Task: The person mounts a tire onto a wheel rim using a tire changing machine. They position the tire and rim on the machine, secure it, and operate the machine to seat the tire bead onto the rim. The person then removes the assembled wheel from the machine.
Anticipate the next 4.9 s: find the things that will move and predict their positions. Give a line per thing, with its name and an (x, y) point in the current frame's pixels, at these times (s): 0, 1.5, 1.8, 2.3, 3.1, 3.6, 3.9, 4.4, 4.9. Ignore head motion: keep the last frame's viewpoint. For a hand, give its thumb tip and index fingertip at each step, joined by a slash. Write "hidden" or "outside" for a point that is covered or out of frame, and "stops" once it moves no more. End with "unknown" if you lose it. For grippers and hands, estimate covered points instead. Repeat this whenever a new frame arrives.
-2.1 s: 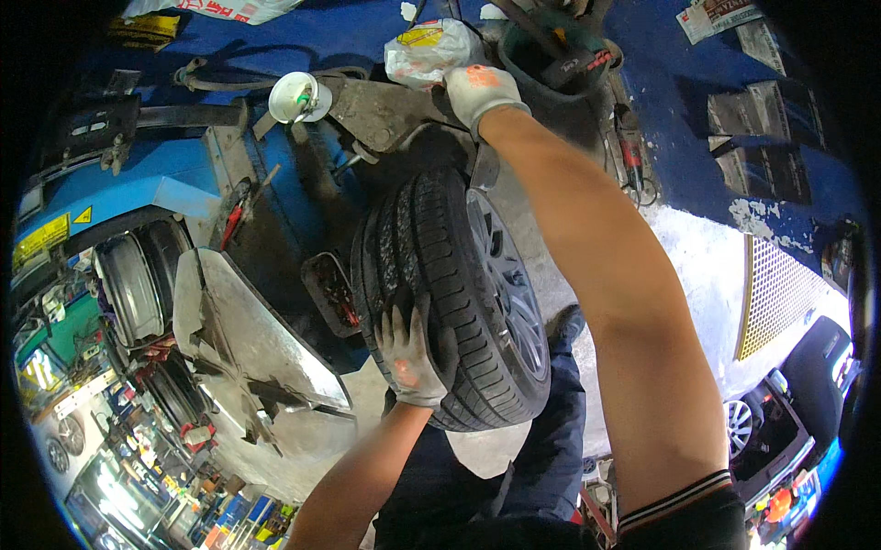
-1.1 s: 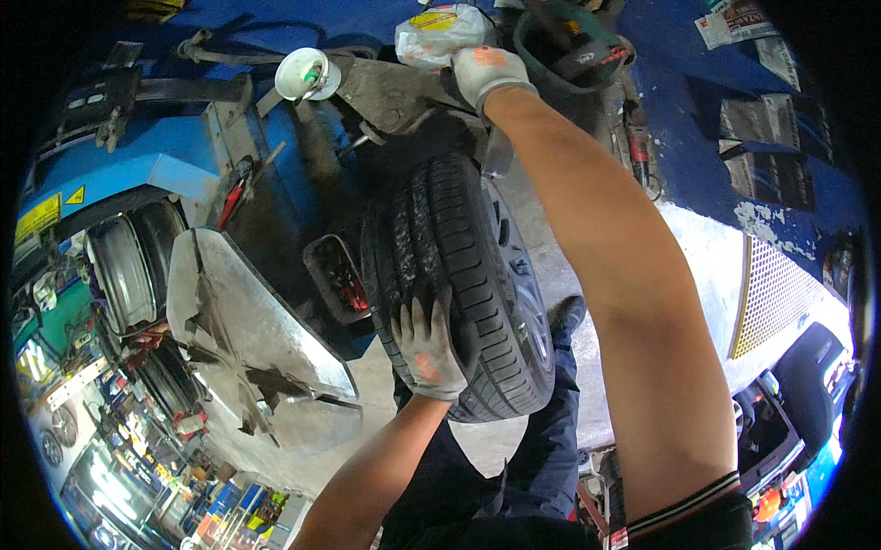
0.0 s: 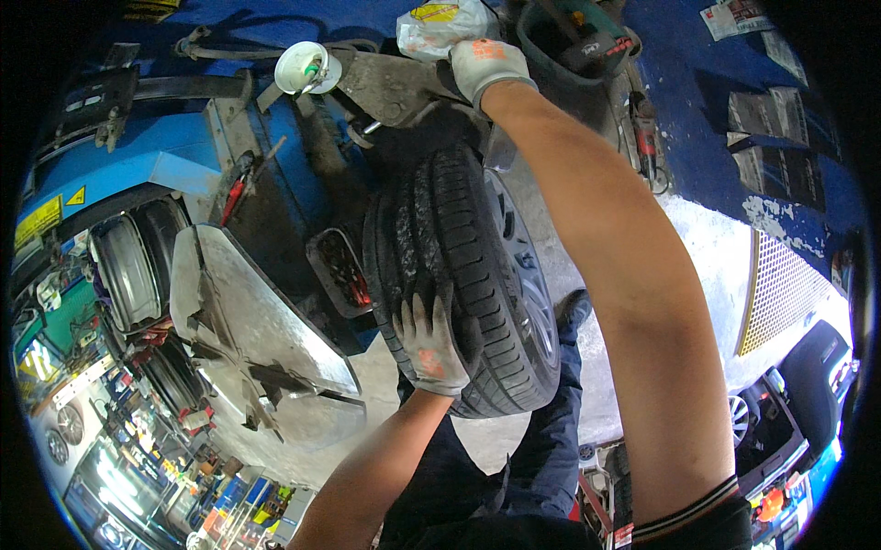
black tire on gray alloy rim: (460, 282) (451, 293) (451, 303) (450, 304) (442, 302) (445, 297) (453, 297) (466, 301) (439, 292)
metal bead breaker arm with handle: (427, 85) (416, 103) (415, 111) (400, 118) (420, 110) (434, 102) (436, 97) (458, 90) (456, 77)
left hand: (476, 325)/(436, 287) (462, 340)/(429, 305) (456, 345)/(425, 310) (457, 344)/(424, 310) (472, 348)/(451, 316) (463, 351)/(435, 319) (462, 348)/(434, 316) (459, 333)/(429, 299) (406, 383)/(388, 367)
right hand: (466, 58)/(465, 55) (444, 105)/(449, 109) (455, 129)/(456, 130) (440, 148)/(444, 151) (474, 118)/(476, 121) (479, 90)/(486, 97) (484, 77)/(483, 76) (557, 77)/(564, 75) (511, 321)/(505, 320)

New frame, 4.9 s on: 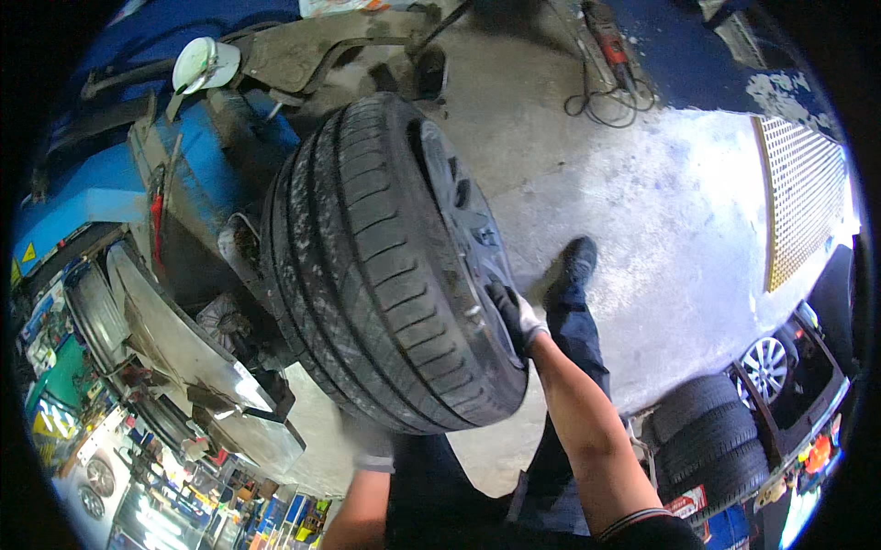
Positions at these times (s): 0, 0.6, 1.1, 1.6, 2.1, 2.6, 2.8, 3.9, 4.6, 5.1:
black tire on gray alloy rim: (392, 267) (399, 293) (394, 250) (377, 232) (374, 234) (373, 238) (375, 245) (357, 242) (375, 253) (394, 259)
metal bead breaker arm with handle: (365, 33) (365, 33) (365, 33) (352, 32) (327, 43) (325, 44) (325, 48) (331, 51) (349, 37) (362, 20)
left hand: (365, 385)/(346, 367) (300, 388)/(323, 352) (388, 344)/(331, 295) (360, 312)/(315, 271) (385, 323)/(333, 283) (385, 329)/(337, 288) (384, 335)/(335, 295) (370, 322)/(356, 289) (411, 359)/(364, 322) (275, 352)/(267, 320)
right hand: (492, 287)/(489, 288) (500, 320)/(492, 316) (481, 162)/(483, 158) outside outside outside outside/(343, 14) (336, 14)/(341, 14) outside (516, 254)/(518, 253)

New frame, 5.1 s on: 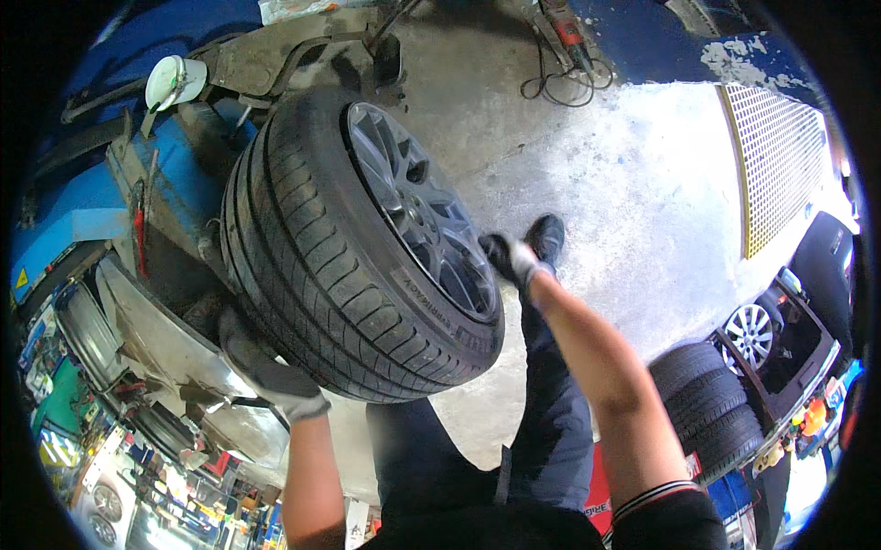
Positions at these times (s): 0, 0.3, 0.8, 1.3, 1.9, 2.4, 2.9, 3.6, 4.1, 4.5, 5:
black tire on gray alloy rim: (358, 247) (353, 246) (368, 258) (344, 232) (340, 237) (347, 245) (350, 249) (344, 259) (338, 257) (344, 265) (419, 299)
metal bead breaker arm with handle: (319, 30) (319, 30) (319, 30) (319, 30) (296, 46) (295, 49) (277, 74) (249, 83) (285, 64) (304, 57) (291, 55)
left hand: (255, 342)/(247, 314) (359, 363)/(360, 335) (333, 351)/(291, 324) (367, 319)/(297, 287) (386, 332)/(337, 301) (387, 337)/(339, 312) (379, 344)/(325, 308) (374, 350)/(324, 324) (384, 339)/(337, 320) (390, 343)/(344, 326) (493, 408)/(477, 399)
right hand: (479, 235)/(482, 234) (467, 257)/(461, 260) (462, 276)/(453, 268) outside outside/(303, 1) outside (299, 23)/(296, 44) (286, 88)/(289, 79) (322, 35)/(327, 35) outside outside

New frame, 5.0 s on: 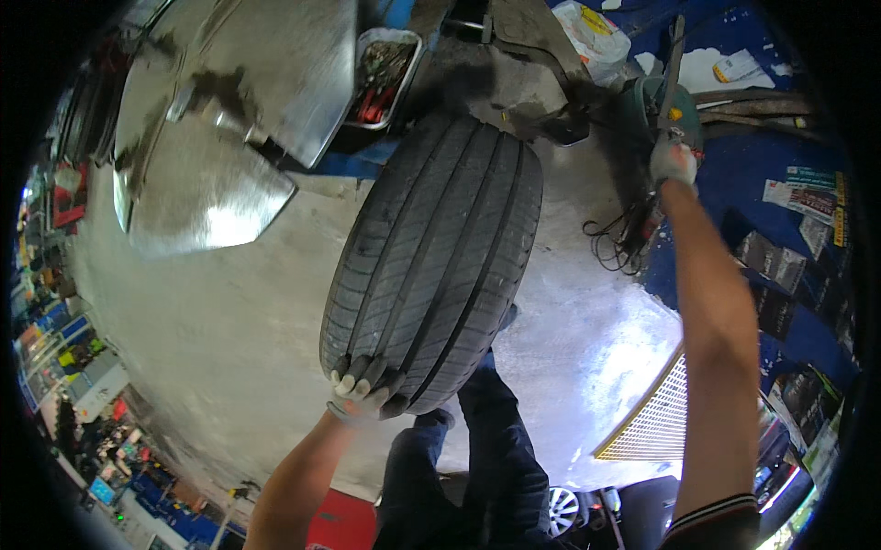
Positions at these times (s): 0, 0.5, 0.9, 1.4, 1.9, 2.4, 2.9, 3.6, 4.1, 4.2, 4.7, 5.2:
black tire on gray alloy rim: (431, 261) (364, 380) (373, 401) (410, 408) (482, 316) (463, 275) (477, 249) (459, 251) (460, 203) (474, 197) (477, 162) (503, 154)
metal bead breaker arm with handle: (548, 58) (548, 58) (548, 58) (548, 58) (548, 58) (548, 58) (548, 58) (548, 58) (548, 58) (548, 58) (548, 58) (576, 63)
left hand: (400, 395)/(394, 377) (372, 455)/(371, 440) (371, 459)/(382, 442) (320, 426)/(336, 410) (468, 412)/(475, 389) (373, 349)/(383, 331) (384, 284)/(397, 286) (397, 260)/(403, 245) (429, 240)/(442, 191) (468, 204)/(492, 160) (448, 160)/(462, 120) (458, 162)/(460, 111)
right hand: (656, 131)/(660, 132) (421, 373)/(416, 345) (328, 380)/(325, 368) (515, 427)/(518, 409) (594, 385)/(581, 363) (593, 332)/(582, 311) (586, 293)/(573, 266) (585, 264)/(577, 242) (578, 195)/(563, 181) (551, 179)/(558, 184) (644, 176)/(636, 161) (672, 129)/(668, 127)

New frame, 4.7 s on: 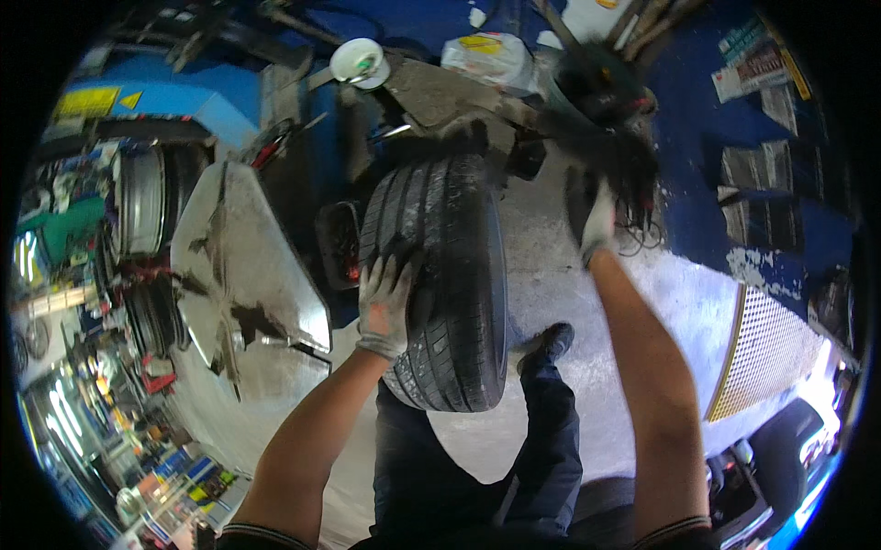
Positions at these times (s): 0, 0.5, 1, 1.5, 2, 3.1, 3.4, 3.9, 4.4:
black tire on gray alloy rim: (434, 280) (447, 264) (447, 265) (445, 267) (442, 266) (439, 280) (435, 279) stops
metal bead breaker arm with handle: (474, 102) (486, 104) (466, 105) (449, 106) (451, 107) (435, 110) (438, 114) (430, 118) (453, 118)
left hand: (414, 291)/(406, 258) (417, 294)/(400, 255) (417, 298)/(400, 260) (422, 312)/(405, 273) (420, 317)/(404, 279) (403, 316)/(393, 278) (410, 308)/(391, 275) (404, 311)/(387, 280) (407, 317)/(394, 288)
right hand: (586, 183)/(577, 169) (589, 113)/(588, 111) (498, 75)/(509, 82) (494, 87)/(494, 88) (493, 87)/(496, 87) (482, 130)/(481, 117) (478, 131)/(475, 123) (467, 136)/(466, 139) (485, 117)/(481, 121)

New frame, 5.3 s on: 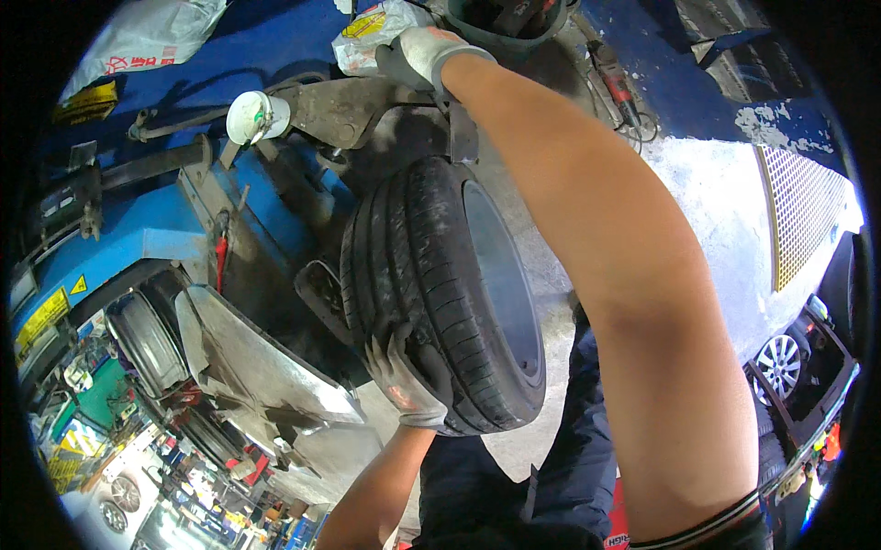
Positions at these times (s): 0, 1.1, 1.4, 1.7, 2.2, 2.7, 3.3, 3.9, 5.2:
black tire on gray alloy rim: (442, 294) (438, 273) (436, 260) (436, 271) (430, 288) (429, 292) (426, 293) stops
metal bead breaker arm with handle: (392, 98) (389, 88) (378, 85) (381, 93) (376, 102) (374, 105) (372, 109) (368, 112) (365, 117)
left hand: (430, 347)/(402, 323) (431, 285)/(392, 259) (419, 261)/(386, 237) (421, 280)/(386, 254) (403, 298)/(374, 274) (399, 301)/(372, 277) stops
right hand: (388, 52)/(400, 44) (382, 41)/(385, 36) (388, 48)/(389, 47) (370, 53)/(387, 50) (387, 62)/(392, 60) (377, 65)/(392, 65) (378, 76)/(389, 76) (388, 65)/(382, 72) (388, 92)/(390, 86)

